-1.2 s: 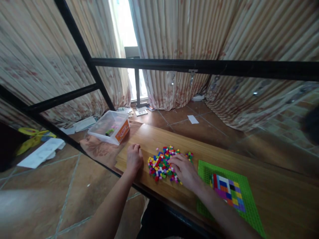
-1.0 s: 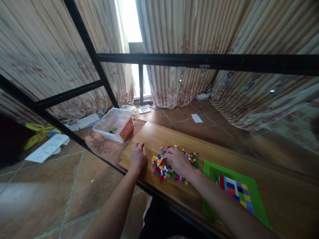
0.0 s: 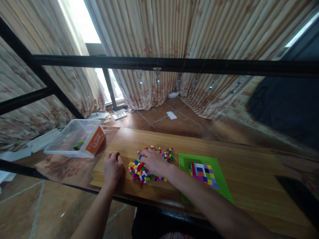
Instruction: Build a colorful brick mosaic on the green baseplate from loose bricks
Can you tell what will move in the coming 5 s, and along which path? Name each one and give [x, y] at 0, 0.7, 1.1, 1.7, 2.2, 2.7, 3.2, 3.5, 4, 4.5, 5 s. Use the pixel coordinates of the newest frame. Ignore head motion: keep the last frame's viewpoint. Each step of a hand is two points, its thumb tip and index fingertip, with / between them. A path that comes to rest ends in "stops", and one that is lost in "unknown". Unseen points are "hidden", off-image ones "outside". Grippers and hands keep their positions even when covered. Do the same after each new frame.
long red brick: [141, 166] [140, 167] [143, 161] [206, 151] [196, 161] [198, 161] [197, 162] stops
left hand: [119, 155]/[121, 153] [119, 156]/[121, 154] [119, 156]/[122, 154] [119, 155]/[121, 153] [154, 153]/[153, 149] [195, 161]/[196, 161] [194, 162]/[195, 162] [184, 161]/[185, 156] [143, 168]/[132, 160] [149, 159]/[145, 151] [147, 176]/[137, 159]
right hand: [144, 164]/[143, 164] [143, 166]/[143, 167] [144, 162]/[144, 163] [209, 154]/[205, 153] [200, 161]/[195, 164] [200, 161]/[196, 164] [201, 162]/[195, 165] [212, 155]/[203, 153] [166, 147]/[170, 143] [154, 156]/[152, 150] [150, 141]/[147, 139]

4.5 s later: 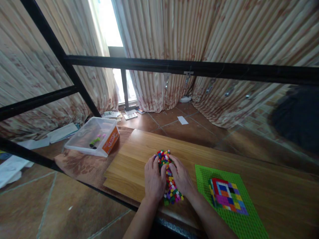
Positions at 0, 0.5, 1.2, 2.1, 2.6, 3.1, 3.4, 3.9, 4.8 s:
small blue brick: hidden hidden hidden [159, 155] [173, 171] [175, 174] [176, 177] [174, 176] [176, 181]
left hand: [164, 166]/[160, 157] [163, 186]/[152, 165] [168, 185]/[156, 162] [159, 159]/[158, 159] [179, 174]/[175, 173] [180, 178]/[176, 176] [181, 180]/[177, 179] [179, 179]/[175, 176] [182, 184]/[176, 178]
right hand: [171, 164]/[167, 156] [165, 147]/[162, 143] [165, 156]/[160, 157] [178, 162]/[173, 160] [181, 172]/[177, 179] [179, 175]/[175, 179] [180, 178]/[179, 184] [178, 174]/[174, 174] [181, 173]/[177, 172]

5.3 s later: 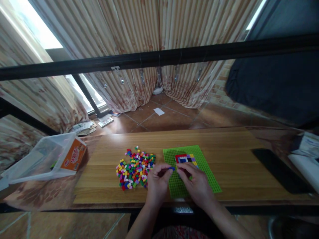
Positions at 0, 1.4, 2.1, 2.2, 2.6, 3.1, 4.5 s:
small blue brick: [173, 169] [179, 159] stops
left hand: [172, 171]/[171, 168] [178, 156]/[178, 156] [178, 155]/[178, 157] [178, 156]/[178, 156] [164, 185]/[167, 185] [150, 199]/[155, 196] [151, 190]/[153, 188]
right hand: [179, 171]/[174, 167] [181, 157]/[181, 158] [180, 157]/[181, 157] [180, 157]/[181, 157] [179, 159]/[178, 160] [157, 186]/[154, 188] [159, 183]/[153, 183]

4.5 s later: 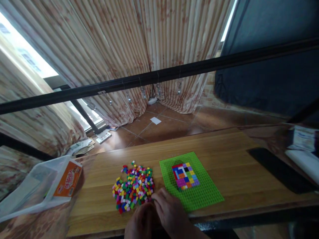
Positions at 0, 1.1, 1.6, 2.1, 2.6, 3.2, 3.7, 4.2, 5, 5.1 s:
small yellow brick: hidden [173, 186] [180, 168] [180, 168] hidden hidden hidden hidden hidden hidden
small green brick: hidden [164, 199] hidden hidden hidden hidden [182, 191] [178, 181] hidden hidden
left hand: [150, 210]/[153, 206] [164, 196]/[164, 198] [166, 187]/[166, 186] [169, 187]/[170, 188] [169, 188]/[170, 188] [167, 189]/[167, 188] [185, 193]/[184, 194] [175, 181]/[175, 178] [177, 183]/[176, 169] [177, 183]/[176, 170]
right hand: [158, 200]/[152, 201] [174, 188]/[172, 190] [181, 168]/[179, 171] [182, 167]/[182, 164] [179, 166]/[177, 166] [189, 162]/[185, 160] [184, 194]/[181, 193] [181, 176]/[178, 177] [176, 171]/[177, 169] [176, 170]/[177, 168]

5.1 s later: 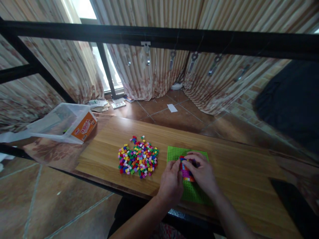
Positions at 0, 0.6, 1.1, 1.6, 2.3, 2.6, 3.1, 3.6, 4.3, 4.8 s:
small dark green brick: hidden hidden hidden hidden [159, 156] [161, 176] [171, 185] [186, 162] hidden hidden
left hand: [180, 172]/[183, 160] [181, 172]/[184, 161] [173, 176]/[178, 166] [156, 179]/[162, 179] [154, 177]/[158, 178] [157, 175]/[163, 173] [174, 184]/[173, 181] [180, 169]/[176, 163] [179, 171]/[179, 163] [179, 172]/[181, 164]
right hand: [184, 161]/[185, 159] [182, 159]/[184, 161] [195, 153]/[192, 154] [161, 157]/[158, 153] [161, 157]/[158, 157] [162, 178]/[157, 177] [173, 188]/[168, 188] [190, 163]/[183, 161] [191, 161]/[188, 160] [184, 158]/[185, 156]

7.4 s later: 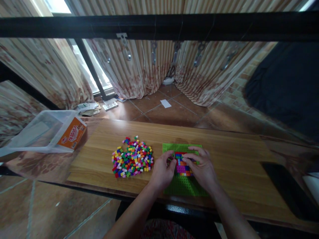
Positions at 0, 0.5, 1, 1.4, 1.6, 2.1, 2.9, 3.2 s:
left hand: [175, 161]/[175, 152] [175, 160]/[176, 154] [168, 165]/[169, 157] [126, 186]/[125, 182] [126, 182]/[126, 180] [128, 175]/[128, 173] [159, 180]/[159, 187] [158, 180]/[159, 184]
right hand: [184, 158]/[183, 158] [181, 158]/[183, 155] [184, 158]/[184, 152] [164, 176]/[161, 174] [154, 174]/[150, 175] [150, 171]/[148, 172] [159, 185]/[153, 175] [158, 183]/[158, 182]

